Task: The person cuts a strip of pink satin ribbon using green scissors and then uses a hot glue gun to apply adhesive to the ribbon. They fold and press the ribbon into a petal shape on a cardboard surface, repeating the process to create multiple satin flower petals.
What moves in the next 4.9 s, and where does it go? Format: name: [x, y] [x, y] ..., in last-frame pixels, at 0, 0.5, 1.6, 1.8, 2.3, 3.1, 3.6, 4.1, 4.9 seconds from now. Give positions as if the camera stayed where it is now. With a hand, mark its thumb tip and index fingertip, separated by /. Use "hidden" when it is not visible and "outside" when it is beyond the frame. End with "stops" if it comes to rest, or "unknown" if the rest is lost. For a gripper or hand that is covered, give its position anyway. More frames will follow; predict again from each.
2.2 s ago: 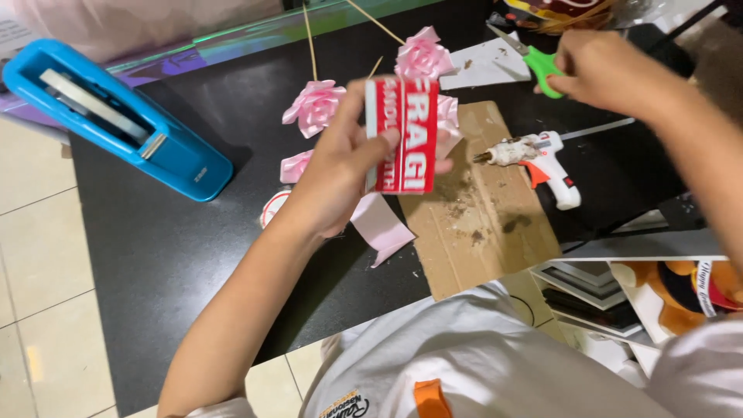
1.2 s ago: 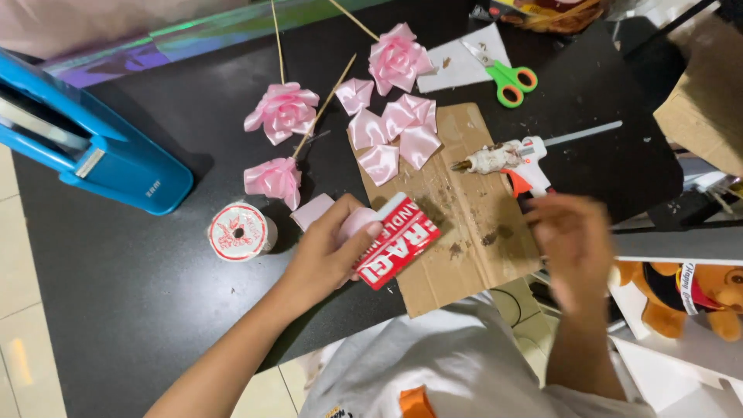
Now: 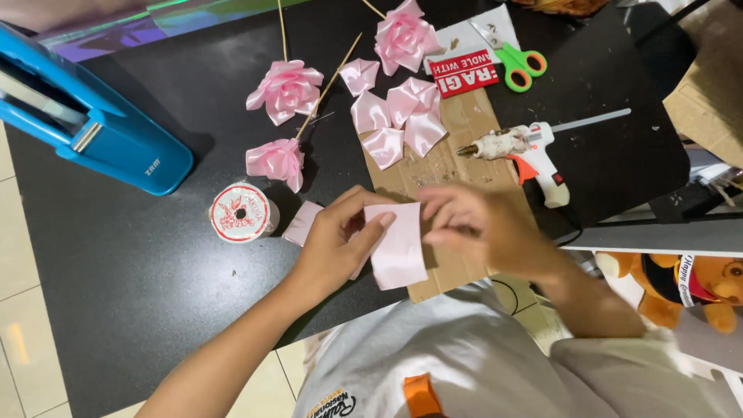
white hot glue gun: [521, 144] [521, 144] [541, 142] [599, 127] [495, 191] [476, 199] [473, 203] [468, 206] [473, 201]
pink satin ribbon piece: [396, 244] [413, 228] [410, 214] [409, 214] [407, 210] [405, 216] stops
pink satin ribbon piece: [304, 223] [304, 223] [304, 223] [304, 223] [304, 223] [291, 239] stops
left hand: [389, 215]/[401, 204] [397, 233]/[415, 212] [398, 238]/[409, 203] [399, 238]/[408, 203] [397, 238]/[403, 195] [392, 226]/[397, 194] [392, 229]/[395, 196] stops
right hand: [431, 239]/[419, 194] [442, 203]/[441, 190] [541, 181]/[547, 166] [577, 166]/[583, 155] [470, 218]/[509, 209] [465, 221]/[496, 208] [470, 224]/[490, 200] [467, 223]/[485, 205] [471, 219]/[492, 212]

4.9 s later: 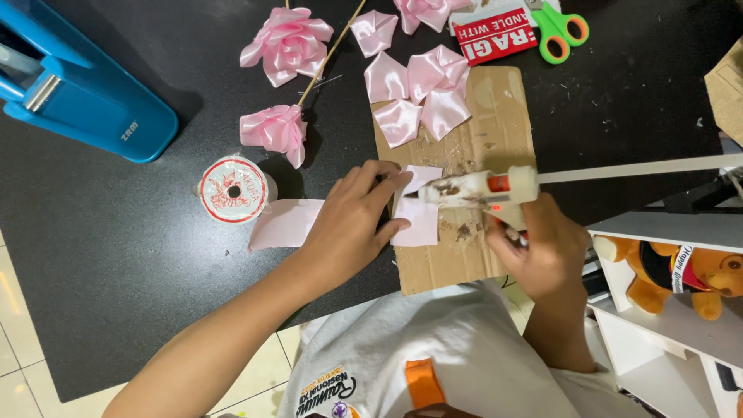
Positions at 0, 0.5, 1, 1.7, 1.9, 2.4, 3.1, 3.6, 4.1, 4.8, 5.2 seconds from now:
white hot glue gun: [492, 190] [588, 163] [540, 142] stops
pink satin ribbon piece: [417, 209] [415, 191] [430, 208] [431, 217] [428, 214] [436, 222] [433, 224] stops
left hand: [402, 221]/[407, 177] [393, 195]/[406, 165] [400, 216]/[401, 173] [404, 228]/[415, 183] [405, 226]/[415, 183] [412, 210]/[425, 187] [412, 204]/[419, 190] [411, 208]/[425, 203] [414, 214]/[414, 212] [415, 217]/[410, 213] [408, 210]/[410, 209]
right hand: [488, 209]/[512, 204] [550, 198]/[596, 184] [521, 184]/[562, 164] [468, 207]/[479, 175] [455, 212]/[464, 185] [453, 208]/[453, 212] [445, 203]/[435, 210] [440, 203]/[432, 211] [454, 212]/[437, 211] [469, 212]/[441, 208] [448, 213]/[439, 217]

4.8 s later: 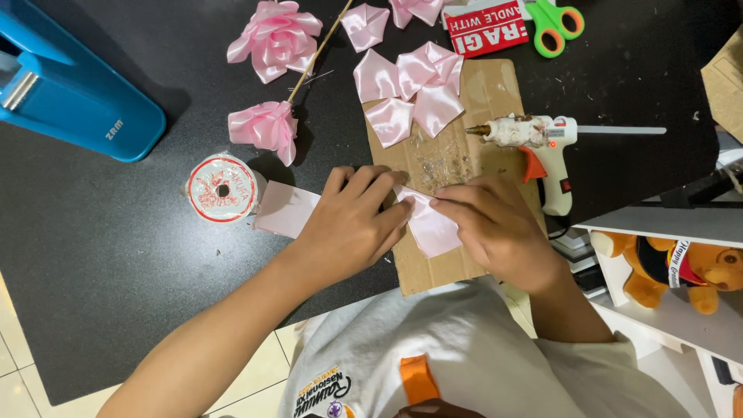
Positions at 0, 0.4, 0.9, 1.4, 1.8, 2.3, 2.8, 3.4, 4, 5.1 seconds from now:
white hot glue gun: [539, 135] [539, 135] [537, 136] [572, 131] [507, 192] [507, 206] [503, 210] [534, 209] [528, 127] [530, 126]
left hand: [409, 214]/[404, 210] [402, 207]/[403, 207] [408, 196]/[400, 193] [407, 200]/[408, 194] [406, 203]/[408, 199] [406, 202]/[408, 199] [409, 197]/[409, 195] [408, 197]/[409, 193] [404, 196]/[412, 184] [414, 212]/[427, 203]
right hand: [463, 209]/[435, 205] [442, 210]/[433, 214] [522, 183]/[567, 167] [553, 170]/[577, 171] [488, 227]/[526, 210] [508, 228]/[533, 228] [505, 231]/[531, 236] [515, 237]/[558, 238] [510, 166]/[554, 143] [431, 197]/[440, 210]

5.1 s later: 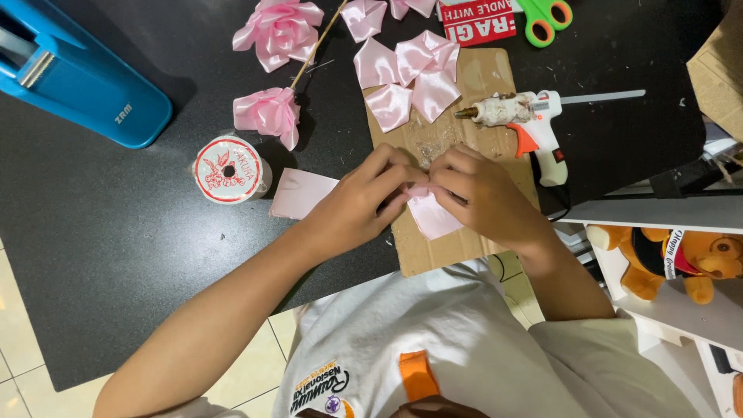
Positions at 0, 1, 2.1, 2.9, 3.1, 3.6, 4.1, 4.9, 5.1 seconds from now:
left hand: [415, 192]/[427, 182] [406, 190]/[411, 193] [411, 190]/[404, 200] [418, 204]/[408, 205] [422, 201]/[410, 203] [419, 203]/[413, 203] [415, 201]/[414, 202] [420, 192]/[426, 179] [422, 188]/[421, 178]
right hand: [430, 180]/[439, 193] [429, 186]/[430, 194] [444, 191]/[432, 196] [445, 197]/[428, 197] [445, 193]/[426, 193] [448, 192]/[426, 193] [442, 194]/[425, 196] [457, 180]/[441, 176] [446, 193]/[438, 180]

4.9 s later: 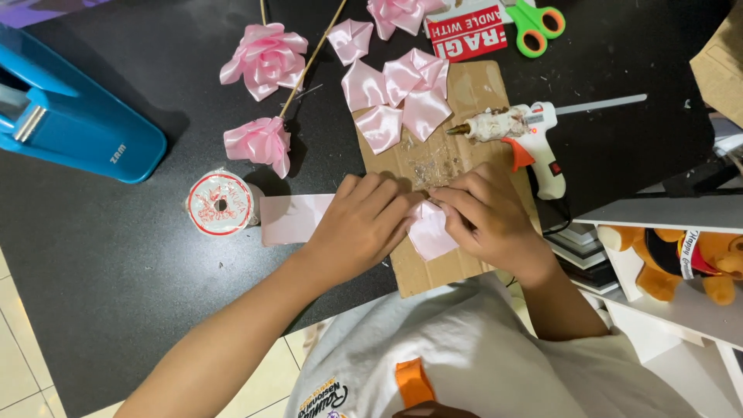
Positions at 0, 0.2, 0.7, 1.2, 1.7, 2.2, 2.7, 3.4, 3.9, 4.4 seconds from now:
pink satin ribbon piece: [430, 230] [428, 229] [437, 230] [419, 202] [413, 204] [410, 204] [402, 205] [401, 209] [402, 206] [412, 209]
pink satin ribbon piece: [294, 219] [294, 219] [294, 219] [288, 252] [280, 243] stops
left hand: [413, 215]/[419, 201] [416, 210]/[415, 200] [416, 217]/[429, 197] [394, 217]/[407, 201] [389, 207]/[391, 198] [389, 207]/[391, 196] [391, 207]/[394, 194] [392, 206]/[398, 190] [396, 210]/[402, 199] [393, 210]/[397, 201]
right hand: [451, 201]/[434, 198] [441, 214]/[432, 201] [445, 209]/[442, 209] [449, 206]/[446, 189] [436, 202]/[427, 186] [432, 205]/[420, 203] [417, 212]/[408, 215] [419, 216]/[409, 218] [423, 226]/[407, 217] [497, 192]/[495, 176]

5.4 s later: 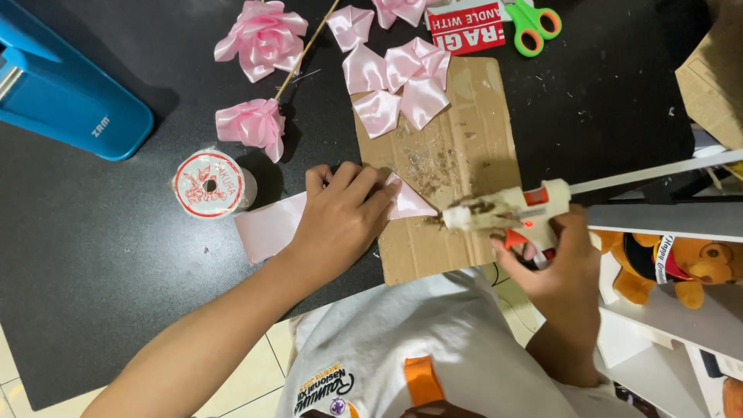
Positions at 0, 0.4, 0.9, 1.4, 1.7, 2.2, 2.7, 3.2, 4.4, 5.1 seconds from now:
white hot glue gun: [519, 210] [496, 208] [491, 211] [486, 209] [485, 209] [484, 211] [485, 212] [485, 212] [528, 123] [528, 123]
left hand: [388, 193]/[391, 183] [386, 204]/[390, 195] [384, 202]/[391, 193] [385, 203]/[391, 194] [386, 203]/[391, 194] [387, 202]/[392, 193] [387, 201]/[391, 192] [387, 202]/[392, 193] [386, 184]/[412, 174] [389, 197]/[416, 193]
right hand: [497, 250]/[545, 225] [482, 232]/[525, 217] [488, 232]/[519, 223] [487, 232]/[515, 223] [487, 230]/[513, 222] [477, 231]/[513, 221] [482, 235]/[513, 226] [483, 235]/[514, 230] [512, 180]/[564, 138] [427, 216]/[420, 204]

